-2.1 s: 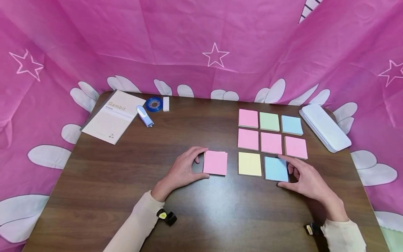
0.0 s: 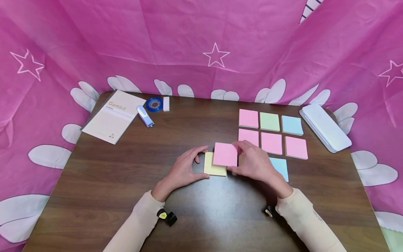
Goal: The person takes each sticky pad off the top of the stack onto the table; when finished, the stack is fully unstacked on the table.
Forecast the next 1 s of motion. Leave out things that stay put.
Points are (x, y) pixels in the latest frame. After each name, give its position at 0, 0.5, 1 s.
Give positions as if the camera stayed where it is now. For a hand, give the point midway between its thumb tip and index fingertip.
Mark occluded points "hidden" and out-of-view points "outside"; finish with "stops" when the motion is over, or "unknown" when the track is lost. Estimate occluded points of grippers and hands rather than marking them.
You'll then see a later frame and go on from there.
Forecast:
pink sticky pad: (225, 155) (224, 137) (220, 138)
right hand: (223, 156) (222, 142) (217, 138)

